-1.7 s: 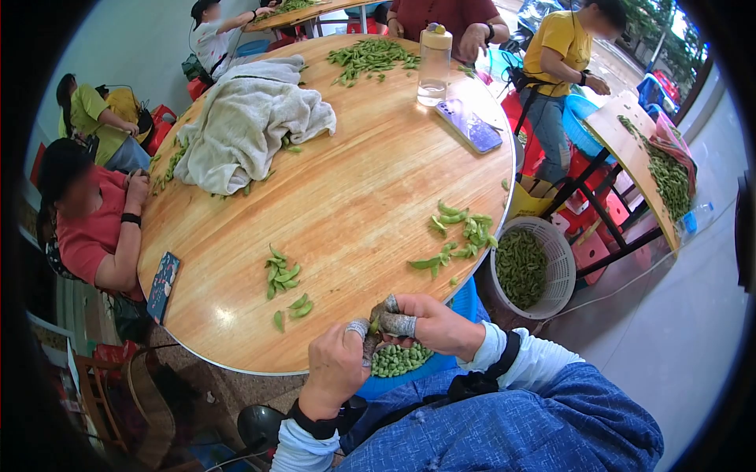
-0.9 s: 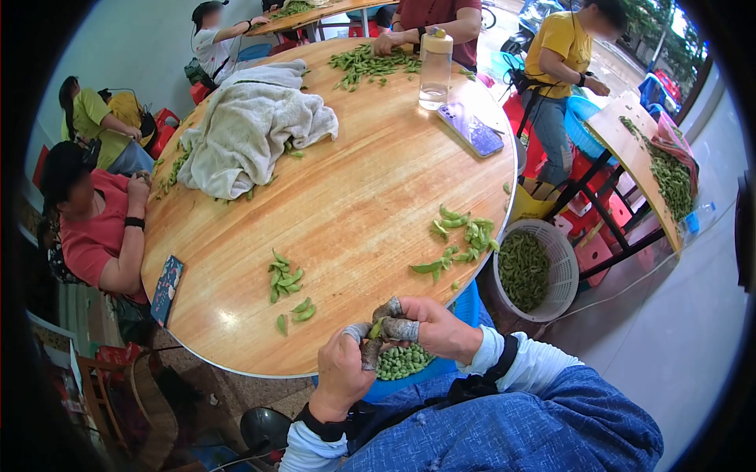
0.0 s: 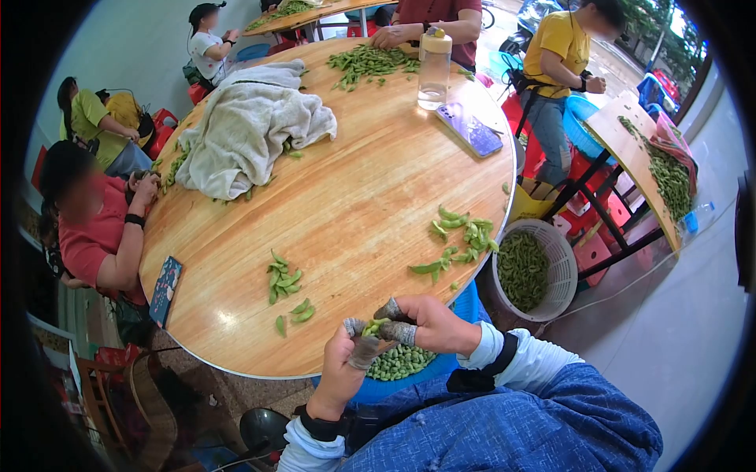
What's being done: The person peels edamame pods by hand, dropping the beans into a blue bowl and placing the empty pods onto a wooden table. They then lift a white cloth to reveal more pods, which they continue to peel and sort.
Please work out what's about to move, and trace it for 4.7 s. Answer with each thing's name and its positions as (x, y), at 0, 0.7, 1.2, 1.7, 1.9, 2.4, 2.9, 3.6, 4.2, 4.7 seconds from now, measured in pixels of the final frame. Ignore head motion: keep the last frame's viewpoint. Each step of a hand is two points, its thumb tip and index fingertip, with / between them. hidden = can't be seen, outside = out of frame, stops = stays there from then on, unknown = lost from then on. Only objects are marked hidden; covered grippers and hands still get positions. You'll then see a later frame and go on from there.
green edamame pod: (373, 327) (372, 339) (369, 338) (375, 345) (374, 343) (438, 259) hidden hidden hidden hidden
green edamame pod: (300, 307) (300, 307) (300, 307) (300, 307) (300, 307) (300, 307) (300, 307) (300, 307) (303, 310) (363, 333)
left hand: (375, 334)/(377, 332) (370, 342)/(375, 334) (378, 343)/(375, 341) (369, 347)/(376, 339) (369, 347)/(380, 341) (398, 368)/(402, 356) (394, 248)/(387, 234) (421, 346)/(422, 337) (306, 329)/(299, 313) (362, 342)/(353, 328)
right hand: (384, 334)/(376, 326) (383, 331)/(381, 336) (391, 334)/(387, 334) (386, 337)/(388, 343) (386, 332)/(386, 340) (445, 257)/(443, 258) (412, 300)/(405, 290) (478, 234)/(478, 221) (394, 319)/(390, 309) (371, 326)/(358, 328)

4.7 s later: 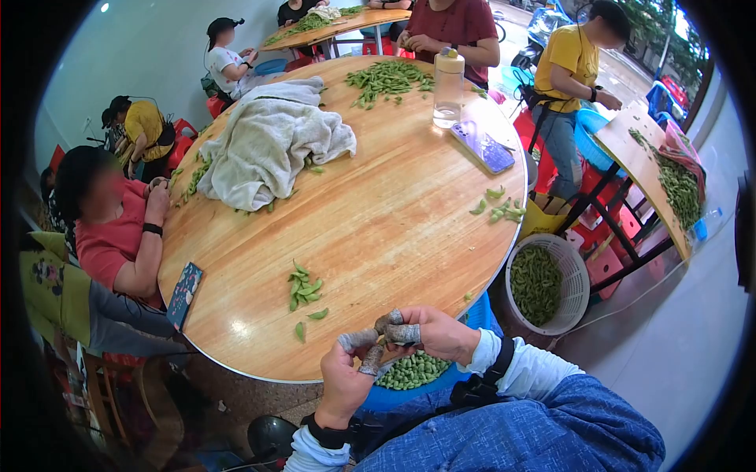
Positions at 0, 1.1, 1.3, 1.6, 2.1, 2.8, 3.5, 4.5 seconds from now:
green edamame pod: (380, 339) (388, 336) (389, 340) (391, 345) (389, 335) (386, 346) (427, 285) (427, 290)
green edamame pod: (318, 315) (318, 315) (318, 315) (318, 315) (318, 315) (318, 315) (318, 314) (381, 339)
left hand: (379, 346)/(371, 334) (388, 354)/(386, 347) (391, 359)/(389, 352) (393, 366)/(396, 352) (404, 358)/(383, 344) (388, 355)/(394, 349) (320, 321)/(313, 309) (385, 341)/(366, 325)
right hand: (388, 332)/(376, 334) (399, 336)/(393, 340) (399, 339)/(393, 344) (401, 344)/(397, 349) (396, 341)/(392, 342) (404, 350)/(396, 340) (437, 287)/(435, 271) (395, 339)/(382, 331)

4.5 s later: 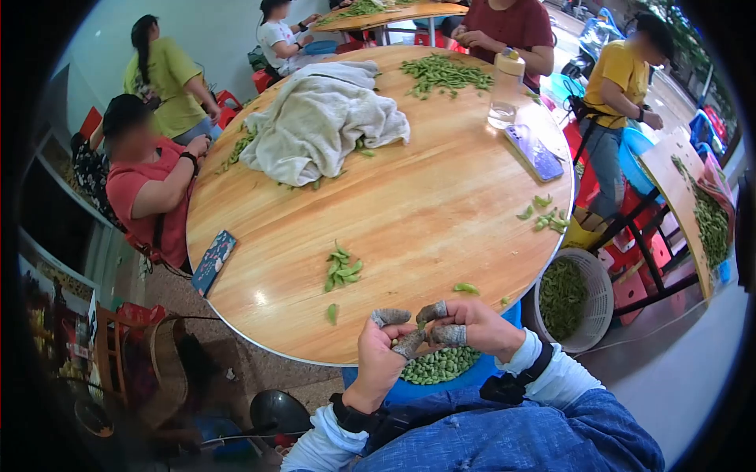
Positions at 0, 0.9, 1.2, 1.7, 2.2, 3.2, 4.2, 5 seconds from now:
green edamame pod: (423, 332) (436, 346) (426, 335) (431, 337) (425, 339) (416, 340) (479, 273) (475, 257)
green edamame pod: (332, 313) (332, 313) (332, 313) (332, 313) (332, 313) (332, 313) (332, 313) (369, 319)
left hand: (421, 334)/(403, 315) (430, 350)/(444, 352) (425, 343)/(433, 342) (431, 354)/(432, 352) (433, 356)/(427, 349) (417, 338)/(424, 334) (406, 359)/(412, 344) (387, 313)/(388, 301)
right hand: (433, 333)/(420, 323) (445, 340)/(435, 335) (447, 327)/(438, 322) (444, 340)/(437, 340) (435, 340)/(431, 341) (447, 354)/(437, 342) (495, 278)/(497, 267) (419, 340)/(411, 314)

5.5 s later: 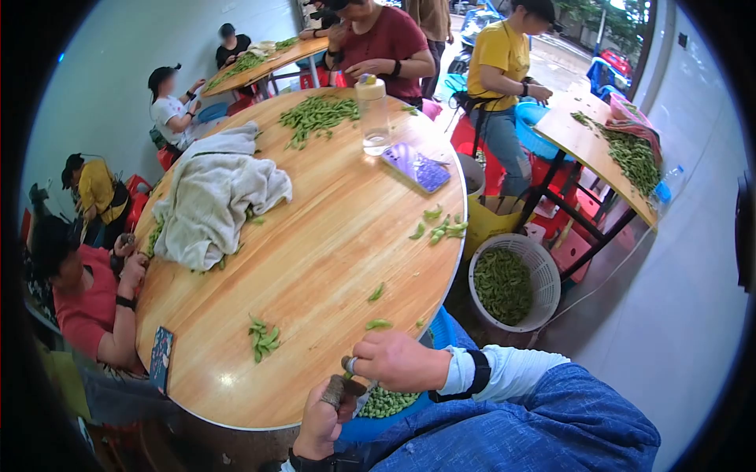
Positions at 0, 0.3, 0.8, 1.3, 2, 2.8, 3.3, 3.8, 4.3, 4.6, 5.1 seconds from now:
green edamame pod: (348, 374) (339, 370) (348, 373) (355, 372) (352, 373) (361, 390) (382, 292) stops
green edamame pod: hidden hidden hidden hidden hidden hidden hidden (281, 348) (344, 366) (342, 368) (347, 374)
green edamame pod: hidden hidden hidden hidden hidden hidden hidden (308, 336) (326, 329) stops
left hand: (338, 378)/(354, 386) (332, 377)/(344, 381) (345, 389)/(350, 387) (352, 389)/(358, 388) (357, 383)/(353, 378) (367, 402)/(371, 390) (285, 335)/(278, 324) (289, 343)/(280, 333) (339, 376)/(340, 374) (342, 379)/(344, 378) (347, 390)/(345, 379)
right hand: (371, 374)/(361, 368) (361, 368)/(352, 351) (356, 372)/(351, 379) (362, 374)/(357, 379) (359, 376)/(356, 379) (383, 383)/(371, 377) (383, 337)/(378, 323) (343, 357)/(333, 356) (348, 366)/(343, 367) (350, 369)/(343, 369) (352, 374)/(349, 375)

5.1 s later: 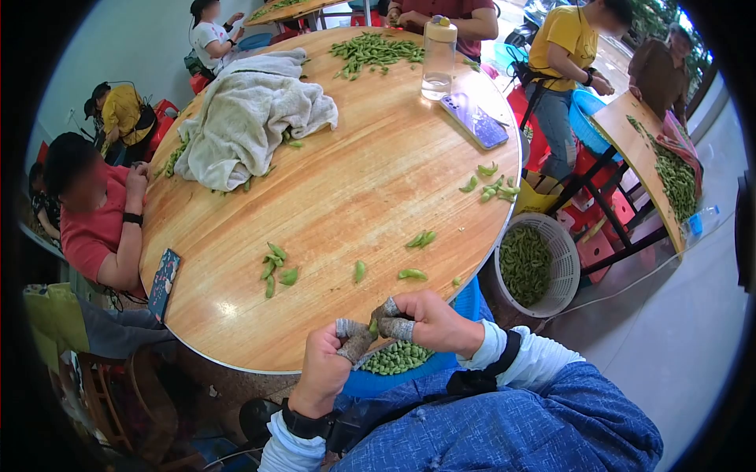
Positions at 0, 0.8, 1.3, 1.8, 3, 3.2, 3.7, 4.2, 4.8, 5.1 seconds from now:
left hand: (369, 345)/(369, 332) (387, 346)/(378, 335) (369, 345)/(369, 332) (378, 336)/(374, 326) (385, 337)/(384, 330) (377, 343)/(384, 335) (391, 342)/(369, 328) (375, 337)/(379, 337) (378, 339)/(379, 342) (378, 346)/(381, 341)

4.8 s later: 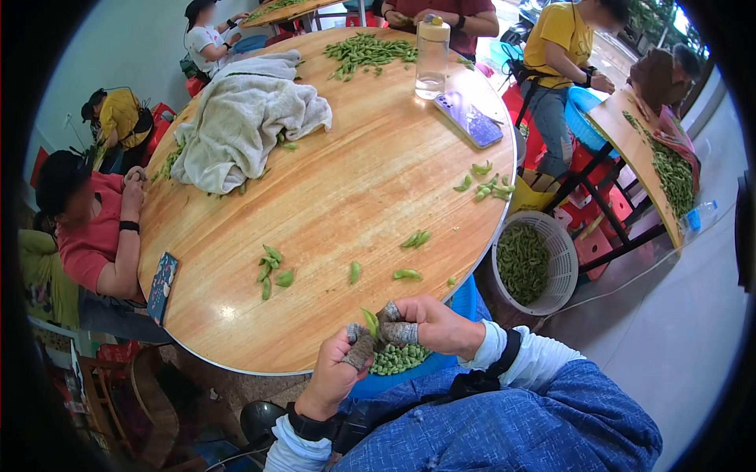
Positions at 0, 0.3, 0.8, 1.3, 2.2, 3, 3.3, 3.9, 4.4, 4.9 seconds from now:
green edamame pod: (370, 321) (373, 323) (371, 318) (371, 329) (484, 231) stops
green edamame pod: (353, 271) (353, 271) (353, 271) (353, 271) (356, 267) (372, 312) (356, 307) (376, 327) stops
left hand: (373, 340)/(374, 343) (374, 347)/(377, 341) (385, 342)/(368, 332) (382, 344)/(380, 334) (358, 271)/(344, 267) (361, 316)/(378, 325) (353, 321)/(365, 321) (383, 343)/(378, 334) (378, 348)/(381, 335) (388, 344)/(384, 337)
right hand: (384, 333)/(373, 333) (384, 335)/(374, 334) (383, 330)/(373, 330) (388, 338)/(380, 331) (443, 277)/(439, 262) (393, 310)/(377, 297) (411, 262)/(412, 250) (388, 326)/(379, 324) stops

